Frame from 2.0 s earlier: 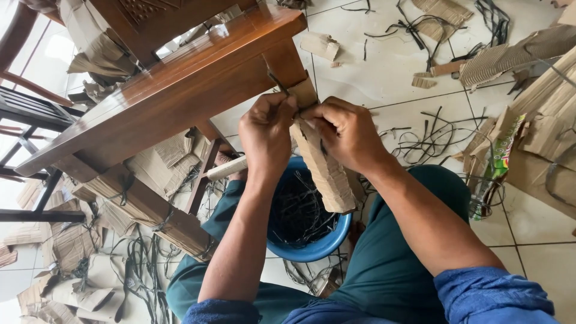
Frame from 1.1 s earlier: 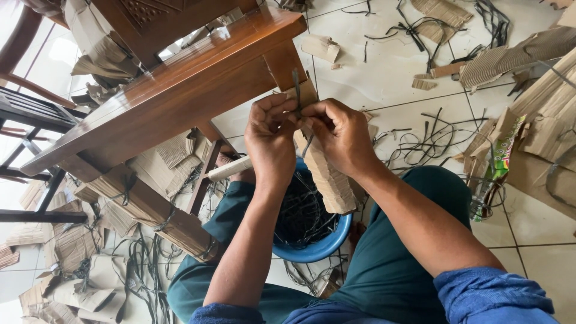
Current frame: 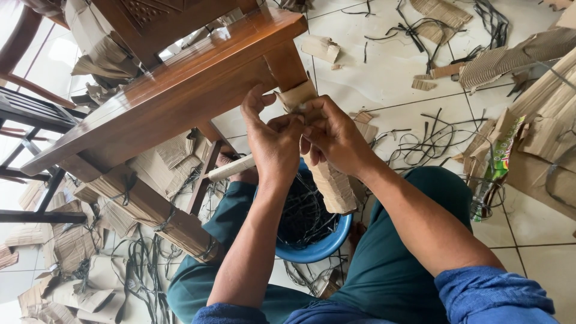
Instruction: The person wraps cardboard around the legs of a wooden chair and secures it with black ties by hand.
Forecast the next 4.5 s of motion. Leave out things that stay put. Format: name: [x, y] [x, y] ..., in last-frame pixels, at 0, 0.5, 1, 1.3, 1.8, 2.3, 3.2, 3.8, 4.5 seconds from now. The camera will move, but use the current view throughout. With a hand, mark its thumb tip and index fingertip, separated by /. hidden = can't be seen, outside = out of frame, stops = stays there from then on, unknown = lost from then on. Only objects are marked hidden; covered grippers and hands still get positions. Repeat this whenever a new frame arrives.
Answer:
brown cardboard sleeve: [327, 169] [327, 169] [327, 169] [327, 169] [327, 169] [327, 169] [310, 134] [316, 140] [317, 139]
left hand: [299, 120]/[260, 85] [296, 123]/[256, 85] [279, 129]/[241, 95] [277, 130]/[281, 114] [271, 116]/[284, 118] [266, 104]/[271, 117] [338, 198]/[321, 177] [314, 197]/[313, 188] [294, 196]/[296, 198]
right hand: [302, 128]/[296, 115] [302, 115]/[298, 95] [322, 83]/[313, 96] [325, 76]/[316, 91] [335, 73]/[329, 85] [321, 61]/[323, 68] [311, 174]/[340, 133] [319, 178]/[345, 139] [315, 178]/[342, 138]

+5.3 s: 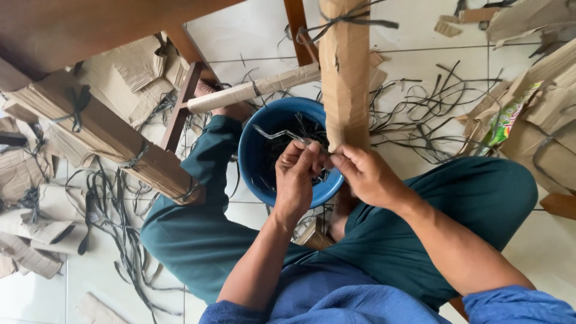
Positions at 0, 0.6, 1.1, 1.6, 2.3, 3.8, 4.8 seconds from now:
black tie: [297, 139] [389, 65] [374, 86] [356, 118] [362, 119] [370, 122] [364, 110]
left hand: [315, 142]/[313, 150] [311, 87]/[329, 97] [307, 82]/[324, 104] [364, 133]/[357, 138] [359, 129]/[368, 122] [353, 122]/[360, 113] [355, 105]/[357, 107]
right hand: [333, 158]/[326, 148] [413, 60]/[396, 62] [374, 84]/[369, 98] [360, 136]/[360, 141] [365, 131]/[367, 142] [400, 125]/[401, 137] [365, 116]/[368, 101]

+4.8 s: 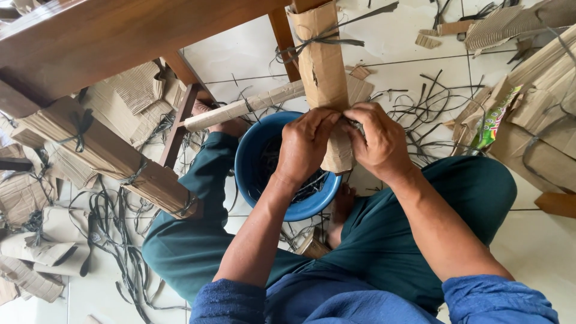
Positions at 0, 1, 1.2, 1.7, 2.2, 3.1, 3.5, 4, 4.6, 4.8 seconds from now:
black tie: [343, 120] [334, 130] [336, 129] [338, 126] [336, 128] [334, 122] [350, 114] [354, 117] [354, 121] [349, 117]
left hand: [333, 116]/[336, 117] [322, 109]/[323, 111] [323, 117]/[319, 106] [339, 131]/[341, 135] [331, 140]/[339, 141] [328, 137]/[333, 138] [340, 130]/[345, 135] [338, 125]/[343, 132] stops
right hand: [345, 125]/[346, 111] [349, 128]/[348, 132] [346, 128]/[347, 130] [347, 125]/[348, 127] [348, 122]/[349, 127] [355, 103]/[359, 113] [360, 97]/[359, 104] [376, 107]/[373, 116] [373, 116]/[355, 116] [361, 115]/[353, 108]

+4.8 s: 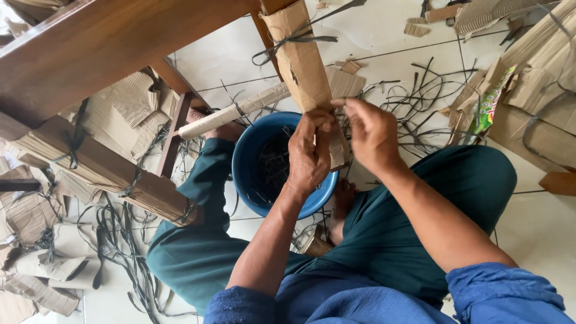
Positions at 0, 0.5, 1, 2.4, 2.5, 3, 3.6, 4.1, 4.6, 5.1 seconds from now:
black tie: [333, 112] [335, 113] [329, 116] [320, 120] [319, 121] [324, 121] [325, 116] [327, 116] [324, 118] [321, 119]
left hand: [323, 120]/[330, 126] [324, 121]/[328, 127] [319, 127]/[318, 122] [320, 131]/[322, 126] [319, 131]/[322, 125] [313, 129]/[317, 127] [315, 130]/[321, 131] [324, 133]/[325, 132] [322, 132]/[323, 132] [325, 127]/[307, 122]
right hand: [346, 109]/[337, 103] [346, 108]/[341, 110] [350, 114]/[352, 119] [353, 133]/[332, 120] [347, 137]/[330, 116] [355, 130]/[335, 119] [355, 116]/[345, 114] [354, 113]/[342, 108] [345, 139]/[329, 120] [334, 136]/[321, 117]

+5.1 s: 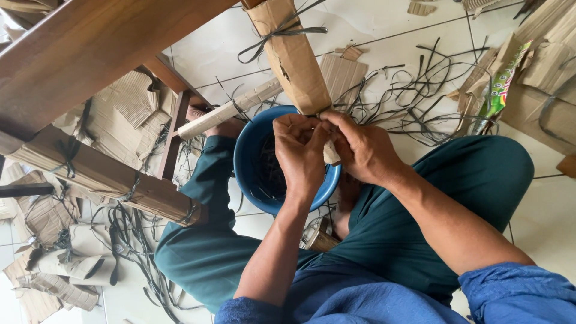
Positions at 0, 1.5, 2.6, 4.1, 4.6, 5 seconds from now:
left hand: [323, 124]/[304, 119] [319, 128]/[294, 110] [321, 129]/[283, 111] [314, 136]/[286, 118] [308, 140]/[271, 117] [307, 144]/[285, 128]
right hand: [332, 133]/[318, 113] [327, 123]/[324, 119] [330, 117]/[323, 120] [338, 107]/[335, 113] [341, 99]/[334, 106] [351, 99]/[347, 96]

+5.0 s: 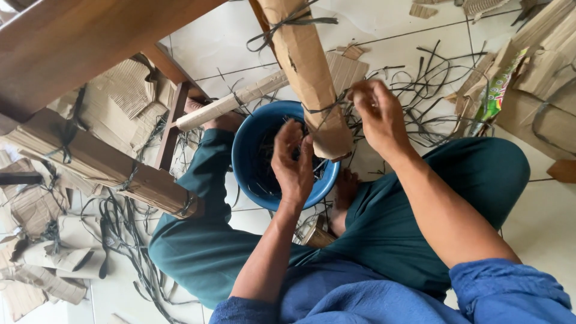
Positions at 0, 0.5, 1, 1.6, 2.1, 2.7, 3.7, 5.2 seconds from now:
black tie: hidden hidden hidden [300, 155] [270, 144] [312, 161] [339, 164] [340, 145]
brown cardboard sleeve: [308, 72] [313, 72] [321, 81] [316, 83] stops
left hand: [310, 137]/[289, 120] [338, 151]/[315, 122] [345, 172]/[330, 145] [305, 162]/[304, 163] [282, 157]/[282, 154] [316, 129]/[320, 128] [323, 151]/[331, 154] [342, 146]/[342, 154]
right hand: [357, 93]/[352, 91] [310, 127]/[339, 94] [312, 129]/[340, 91] [311, 132]/[340, 95] [309, 133]/[338, 95] [326, 100]/[316, 105] [354, 145]/[349, 153] [339, 157]/[337, 161]

